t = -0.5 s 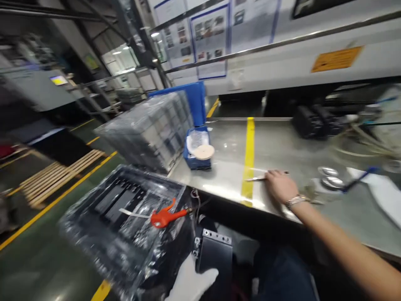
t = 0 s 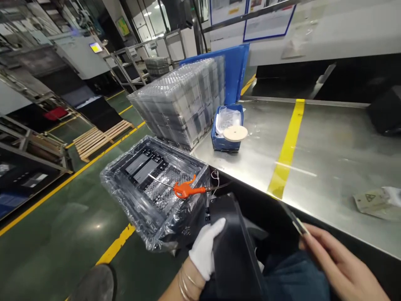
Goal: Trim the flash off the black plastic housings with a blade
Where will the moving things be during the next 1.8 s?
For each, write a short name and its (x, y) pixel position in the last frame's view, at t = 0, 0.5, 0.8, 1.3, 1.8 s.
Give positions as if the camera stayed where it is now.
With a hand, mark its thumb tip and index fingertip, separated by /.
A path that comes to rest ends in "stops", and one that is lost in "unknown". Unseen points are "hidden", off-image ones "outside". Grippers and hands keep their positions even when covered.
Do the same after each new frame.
black plastic housing: (228, 241) (229, 244) (222, 241) (219, 250) (237, 267)
trimming knife with pale handle: (300, 226) (273, 261) (298, 280) outside (268, 259)
right hand: (302, 236)/(291, 226) (285, 275)/(275, 260) (305, 294)/(289, 280) outside (254, 252)/(259, 265)

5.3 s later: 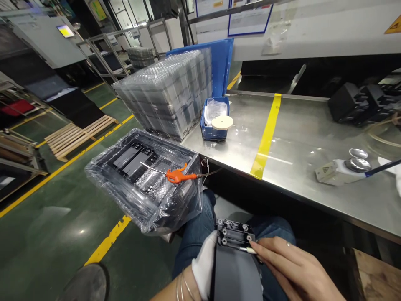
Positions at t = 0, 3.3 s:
trimming knife with pale handle: (249, 250) (258, 216)
right hand: (270, 260)/(249, 250) (266, 229)/(252, 217)

